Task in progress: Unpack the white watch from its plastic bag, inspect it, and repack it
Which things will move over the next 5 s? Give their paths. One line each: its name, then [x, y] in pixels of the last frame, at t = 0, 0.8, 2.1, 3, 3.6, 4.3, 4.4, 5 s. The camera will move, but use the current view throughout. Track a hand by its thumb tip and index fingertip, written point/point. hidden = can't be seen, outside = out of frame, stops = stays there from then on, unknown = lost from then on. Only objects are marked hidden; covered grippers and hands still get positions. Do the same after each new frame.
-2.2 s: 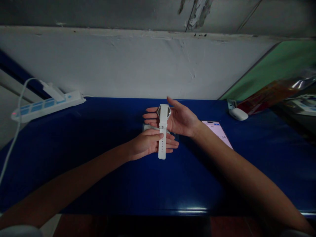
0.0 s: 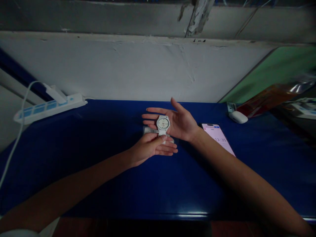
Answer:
white wristwatch: [163, 125] [164, 124] [176, 132] [171, 134] hidden hidden hidden hidden
clear plastic bag with white card: [156, 132] [156, 132] [161, 137] stops
left hand: [170, 135]/[172, 141] [168, 132]/[172, 143] [160, 142]/[164, 131] [159, 143]/[162, 129] [159, 143]/[160, 127] stops
right hand: [169, 97]/[148, 110] [168, 97]/[149, 110] [183, 138]/[178, 131] [181, 141]/[173, 135] [175, 142]/[169, 132] [170, 155]/[166, 134] [173, 146]/[171, 130] [172, 144]/[164, 132]

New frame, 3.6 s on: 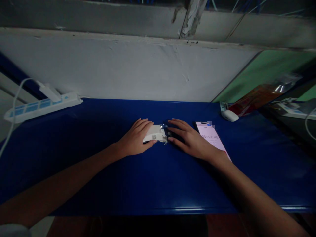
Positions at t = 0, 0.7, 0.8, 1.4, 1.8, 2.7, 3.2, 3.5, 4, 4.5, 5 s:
white wristwatch: hidden hidden hidden hidden hidden hidden hidden hidden hidden [171, 127] [163, 134]
clear plastic bag with white card: [155, 133] [156, 134] [157, 134] [156, 134] [156, 133] [156, 134] [155, 134] [155, 134] [159, 136] [169, 129] [163, 139]
left hand: [155, 141]/[156, 125] [155, 143]/[156, 125] [155, 143]/[156, 125] [155, 142]/[155, 125] [155, 142]/[155, 125] [155, 142]/[155, 125] [156, 140]/[157, 126] [156, 143]/[155, 123] [155, 142]/[162, 128] [155, 141]/[156, 119] [157, 152]/[159, 126]
right hand: [169, 140]/[165, 130] [165, 152]/[162, 132] [167, 144]/[166, 128] [167, 141]/[160, 130] [164, 145]/[159, 129] [159, 156]/[159, 128] [156, 156]/[157, 128] [158, 151]/[157, 129] [172, 136]/[164, 132] [180, 120]/[177, 118] [169, 137]/[164, 124]

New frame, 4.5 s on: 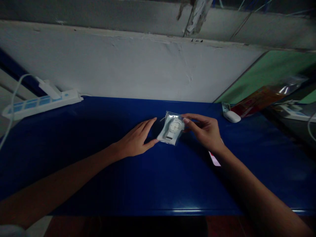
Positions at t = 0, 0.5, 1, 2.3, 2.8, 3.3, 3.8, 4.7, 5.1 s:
white wristwatch: [174, 127] [164, 133] [164, 133] stops
clear plastic bag with white card: [171, 129] [165, 139] [163, 137] [162, 135] [162, 135] [162, 134] [158, 131] stops
left hand: [157, 140]/[158, 119] [158, 152]/[161, 126] [157, 149]/[158, 125] [156, 148]/[157, 122] [157, 149]/[158, 123] [152, 138]/[157, 121] [153, 140]/[155, 123] [153, 139]/[152, 122] [154, 140]/[152, 121]
right hand: [183, 120]/[179, 118] [171, 137]/[165, 124] [167, 153]/[166, 123] [167, 152]/[167, 119] [168, 152]/[166, 121] [171, 132]/[172, 126] [171, 139]/[169, 121] [171, 142]/[169, 122] [172, 142]/[170, 120]

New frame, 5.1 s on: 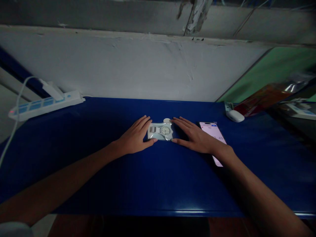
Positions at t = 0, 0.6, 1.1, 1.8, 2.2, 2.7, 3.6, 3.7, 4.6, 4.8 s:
clear plastic bag with white card: [160, 131] [160, 131] [160, 131] [165, 124] [163, 130] stops
left hand: [155, 140]/[153, 121] [155, 140]/[153, 121] [155, 142]/[153, 122] [154, 136]/[152, 112] [152, 137]/[155, 117] [154, 137]/[154, 121] [155, 138]/[154, 123] stops
right hand: [173, 142]/[171, 120] [173, 142]/[171, 120] [173, 142]/[171, 121] [178, 126]/[173, 117] [175, 127]/[168, 119] [172, 140]/[170, 121] [166, 136]/[166, 121] [164, 135]/[165, 123] [172, 129]/[161, 124] [172, 128]/[161, 125]

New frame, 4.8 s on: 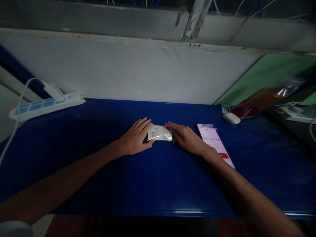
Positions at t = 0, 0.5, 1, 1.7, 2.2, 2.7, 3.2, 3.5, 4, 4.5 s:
white wristwatch: hidden hidden hidden [166, 134] [169, 133] [170, 136] [193, 119] [197, 118] [172, 109] [158, 119]
clear plastic bag with white card: [160, 134] [161, 133] [158, 134] [158, 135] [158, 133] [158, 135] [158, 134] [159, 133] [151, 128] [151, 128]
left hand: [153, 141]/[155, 126] [151, 140]/[154, 126] [149, 141]/[153, 126] [154, 141]/[157, 126] [153, 138]/[155, 126] [153, 139]/[156, 126] [153, 139]/[154, 127] [154, 138]/[154, 123] [167, 132]/[170, 137] [161, 128]/[168, 137]
right hand: [171, 130]/[160, 126] [174, 131]/[164, 127] [174, 135]/[167, 132] [168, 141]/[164, 131] [175, 136]/[171, 131] [173, 141]/[164, 131] [197, 112]/[194, 111] [209, 103]/[200, 111] [167, 95]/[159, 97] [156, 103]/[146, 105]

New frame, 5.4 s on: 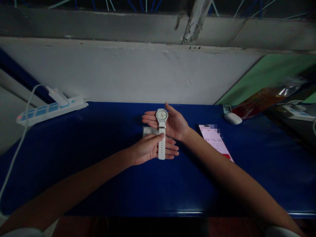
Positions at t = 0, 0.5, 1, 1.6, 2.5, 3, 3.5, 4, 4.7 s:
white wristwatch: [162, 122] [162, 121] [164, 119] [164, 122] [163, 121] [161, 121] [173, 108] [160, 124] [161, 125]
left hand: [166, 133]/[175, 143] [165, 132]/[173, 142] [165, 129]/[172, 133] [168, 138]/[175, 141] [167, 138]/[173, 139] [166, 135]/[171, 137] [154, 120]/[173, 136] [165, 133]/[169, 130] [168, 135]/[172, 138]
right hand: [163, 102]/[147, 113] [163, 107]/[148, 110] [163, 99]/[161, 108] [160, 108]/[150, 111] [163, 104]/[149, 112] [163, 108]/[149, 112] [175, 93]/[174, 98] [154, 112]/[152, 117] [155, 112]/[152, 120]

